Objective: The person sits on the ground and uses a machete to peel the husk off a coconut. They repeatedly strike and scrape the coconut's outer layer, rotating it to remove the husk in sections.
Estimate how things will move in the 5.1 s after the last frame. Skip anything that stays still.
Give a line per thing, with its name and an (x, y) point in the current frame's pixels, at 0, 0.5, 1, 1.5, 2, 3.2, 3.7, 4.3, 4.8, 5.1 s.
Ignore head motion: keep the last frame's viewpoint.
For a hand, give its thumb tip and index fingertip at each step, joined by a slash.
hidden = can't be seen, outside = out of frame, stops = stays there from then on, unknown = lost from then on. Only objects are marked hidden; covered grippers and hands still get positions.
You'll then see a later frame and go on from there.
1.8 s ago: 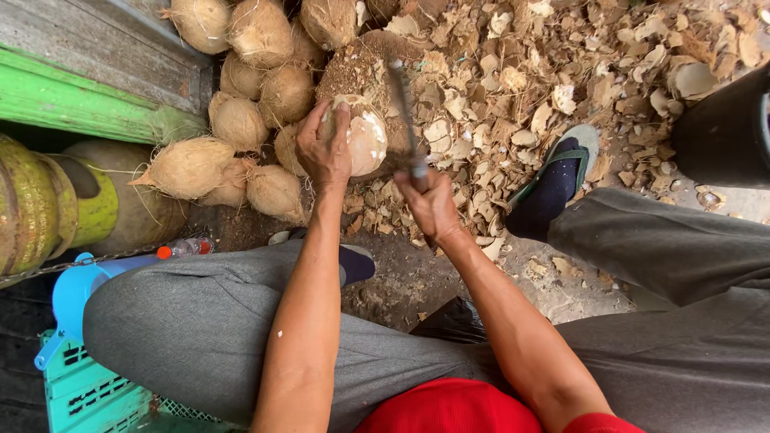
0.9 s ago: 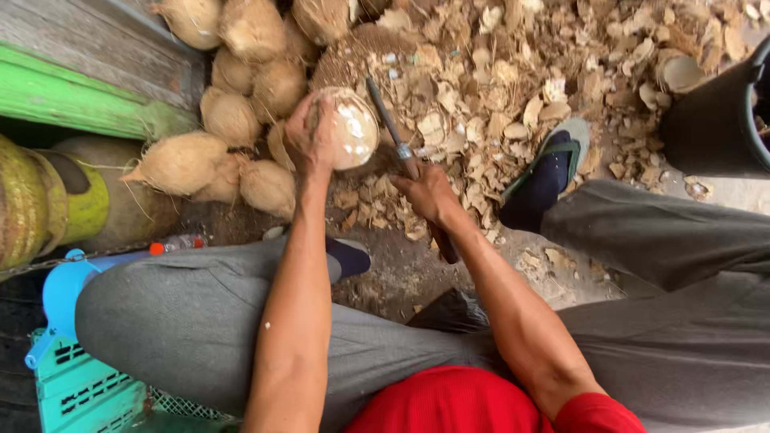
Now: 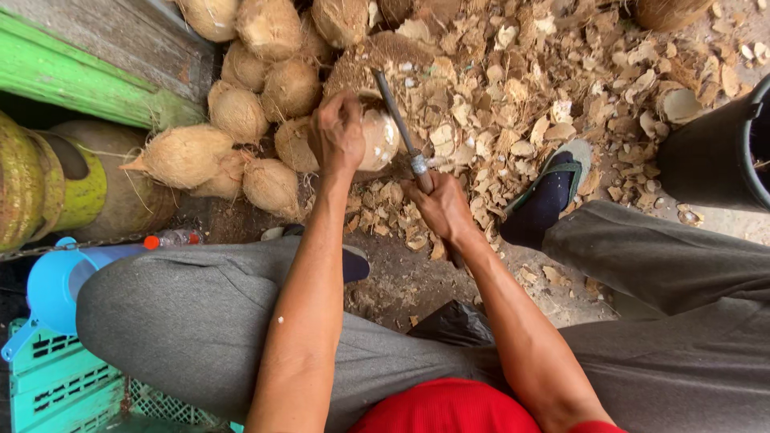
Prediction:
machete with wooden handle: (417, 162) (428, 147) (432, 153) (435, 143) (432, 174) (419, 153) (453, 136) (442, 155) (420, 175) (433, 150)
left hand: (345, 93)/(352, 94) (349, 103)/(356, 121) (347, 108)/(350, 105) (345, 106)/(349, 103) (361, 109)/(342, 107) (364, 88)/(349, 78) (364, 92)/(354, 83) (376, 100)/(359, 88) (380, 105)/(340, 82) (360, 96)/(331, 82)
right hand: (405, 182)/(416, 200) (408, 171)/(419, 192) (415, 173)/(421, 180) (416, 177)/(420, 192) (410, 191)/(420, 190) (413, 175)/(412, 187) (423, 171)/(429, 186) (425, 173)/(424, 182) (409, 187)/(416, 180) (415, 175)/(420, 179)

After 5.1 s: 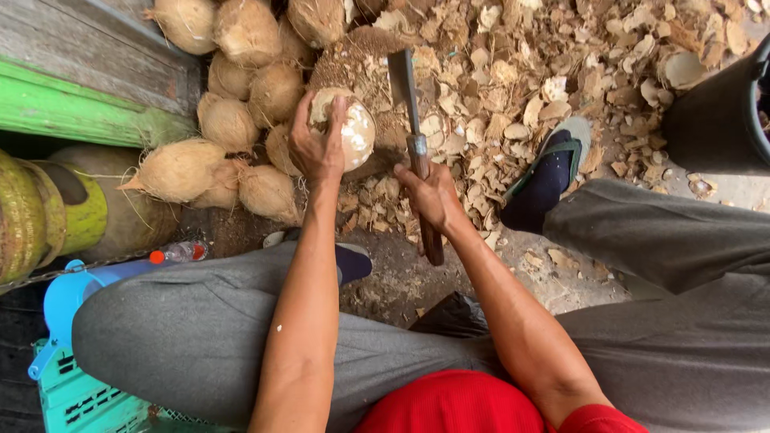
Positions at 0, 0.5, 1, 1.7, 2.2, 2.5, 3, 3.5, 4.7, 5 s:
partly shelled coconut: (338, 130) (340, 131) (352, 127) (345, 127) (345, 128) (352, 123) (355, 127) (353, 135) stops
machete with wooden handle: (417, 148) (404, 163) (412, 156) (408, 155) (414, 159) (421, 149) (428, 166) (434, 161) (427, 156) (412, 164)
left hand: (339, 101)/(311, 89) (335, 104)/(320, 91) (352, 104)/(335, 90) (357, 107)/(323, 83) (333, 77)/(328, 90) (345, 76)/(313, 98) (351, 89)/(324, 99) (353, 103)/(331, 92) (342, 114)/(328, 94) (347, 113)/(330, 94)
right hand: (402, 174)/(408, 178) (390, 183)/(410, 194) (391, 180)/(393, 186) (389, 177)/(399, 189) (400, 183)/(420, 200) (404, 175)/(416, 193) (410, 193)/(421, 204) (417, 189)/(423, 195) (413, 183)/(418, 193) (397, 173)/(406, 186)

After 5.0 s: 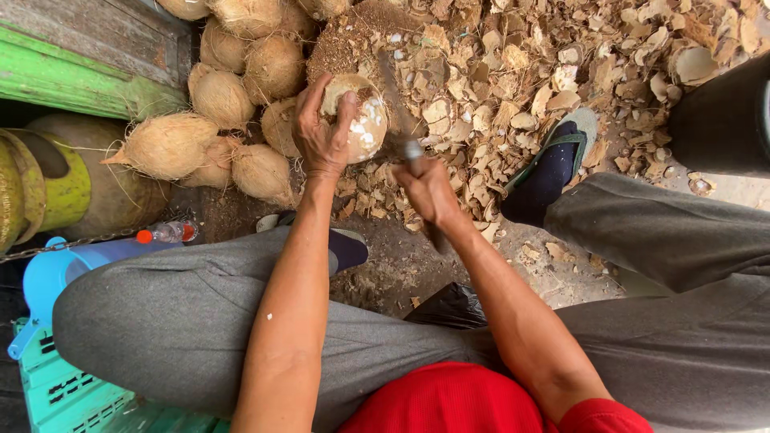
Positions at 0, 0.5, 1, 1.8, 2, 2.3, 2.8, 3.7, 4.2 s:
machete with wooden handle: (414, 152) (408, 159) (434, 127) (411, 151) (402, 157) (407, 162) (422, 162) (429, 128) (412, 156)
left hand: (348, 95)/(329, 74) (345, 96)/(329, 77) (362, 105)/(291, 74) (304, 83)/(324, 90) (317, 77)/(323, 87) (325, 83)/(330, 93) (313, 77)/(328, 107) (328, 76)/(323, 101) (317, 80)/(309, 79)
right hand: (397, 161)/(406, 175) (400, 160)/(392, 174) (412, 153)/(422, 168) (403, 175)/(417, 191) (403, 177)/(410, 191) (406, 181)/(413, 191) (408, 186)/(419, 200) (410, 165)/(423, 184) (401, 174)/(413, 192)

